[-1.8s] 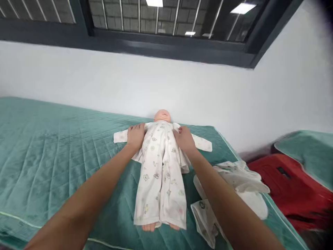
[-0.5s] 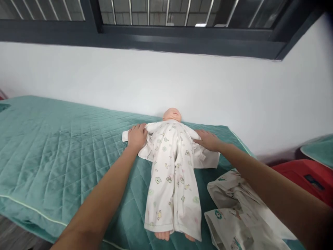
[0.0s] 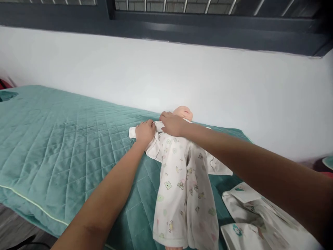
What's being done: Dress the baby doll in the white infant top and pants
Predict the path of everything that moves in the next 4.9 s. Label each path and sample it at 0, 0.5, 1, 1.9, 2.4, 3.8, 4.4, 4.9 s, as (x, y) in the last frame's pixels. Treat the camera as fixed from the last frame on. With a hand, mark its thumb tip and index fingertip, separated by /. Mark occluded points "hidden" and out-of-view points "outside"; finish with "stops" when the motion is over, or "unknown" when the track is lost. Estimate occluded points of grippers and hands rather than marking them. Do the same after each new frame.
baby doll with white cloth body: (183, 117) (182, 119) (194, 124) (183, 130) (185, 125) hidden (177, 122) (177, 121)
white infant top with faint print: (157, 146) (154, 147) (159, 148) (161, 150) (231, 167) (238, 156) (239, 162) (243, 160)
left hand: (153, 123)/(152, 124) (151, 125)/(154, 123) (149, 130)/(152, 127) stops
right hand: (163, 127)/(160, 123) (159, 130)/(158, 127) (172, 125)/(171, 121) (181, 120)/(177, 121) (211, 137)/(204, 130) (229, 142)/(224, 142) (223, 142)/(220, 139) (228, 145)/(222, 138)

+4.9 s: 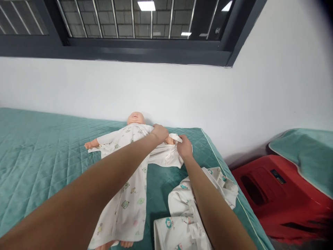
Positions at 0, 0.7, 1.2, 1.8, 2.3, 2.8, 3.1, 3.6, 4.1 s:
white infant pants with pastel print: (127, 191) (127, 191) (127, 191) (127, 191) (125, 172) (123, 172) (123, 174) (123, 178) (124, 177)
white infant top with faint print: (168, 154) (167, 155) (156, 148) stops
left hand: (163, 136)/(164, 136) (162, 139)/(161, 134) (121, 135)/(123, 131) (133, 125)/(135, 125) (136, 130)/(135, 127) (133, 130)/(136, 130) (134, 131)/(135, 133) (137, 136)/(138, 133) (137, 138)/(139, 137)
right hand: (181, 143)/(177, 137) (177, 143)/(177, 134) (165, 140)/(165, 131) (139, 147)/(140, 132) (138, 147)/(141, 135) (139, 149)/(139, 131) (138, 150)/(137, 133) (136, 152)/(137, 136) (135, 150)/(133, 137)

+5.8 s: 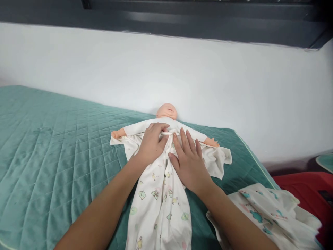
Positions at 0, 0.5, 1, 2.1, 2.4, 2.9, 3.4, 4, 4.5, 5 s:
white infant pants with pastel print: (161, 187) (161, 189) (161, 189) (161, 198) (161, 200) (160, 207) (161, 204) (160, 198) (153, 212) outside
left hand: (165, 135)/(170, 127) (168, 134)/(170, 132) (166, 139)/(174, 140) (144, 151)/(146, 155) (132, 166)/(138, 161) (136, 170)/(143, 162) (139, 165)/(145, 158) (139, 181)/(143, 177) (131, 204)/(139, 197) outside
right hand: (171, 153)/(173, 134) (170, 153)/(172, 132) (171, 152)/(175, 129) (174, 153)/(177, 152) (177, 154)/(180, 152) (178, 181)/(193, 191) (178, 200)/(176, 177) (180, 175)/(185, 180) outside/(167, 233) outside

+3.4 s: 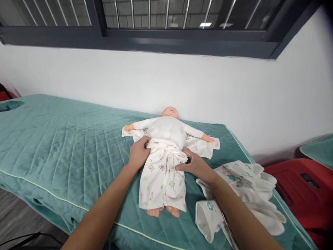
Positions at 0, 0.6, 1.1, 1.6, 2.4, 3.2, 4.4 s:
white infant pants with pastel print: (164, 174) (162, 170) (159, 170) (156, 184) (159, 160) (153, 174) (124, 147)
left hand: (147, 148)/(151, 143) (148, 158)/(150, 155) (143, 168)/(149, 164) (129, 210)/(132, 206) (66, 220)/(105, 171) unknown
right hand: (175, 165)/(174, 154) (177, 153)/(181, 156) (164, 202)/(168, 184) (160, 211)/(166, 197) unknown

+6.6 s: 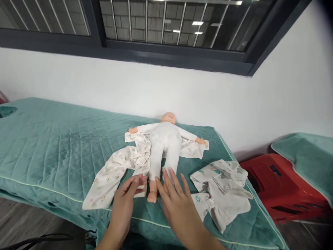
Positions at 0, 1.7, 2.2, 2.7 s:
baby doll with white cloth body: (166, 142) (166, 138) (127, 130) (105, 129)
left hand: (140, 177)/(143, 176) (163, 138)/(158, 140) (117, 126)/(120, 132) (95, 126)/(90, 128)
right hand: (163, 197)/(154, 178) (169, 116)/(169, 116) (131, 106)/(133, 108) (131, 111)/(135, 116)

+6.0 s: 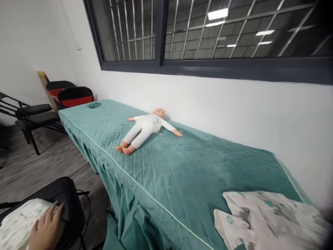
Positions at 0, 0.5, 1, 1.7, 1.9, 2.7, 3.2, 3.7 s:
white infant top with teal print: (265, 224) (265, 224) (277, 238) (247, 213) (246, 213) (244, 211) (215, 177) (204, 171)

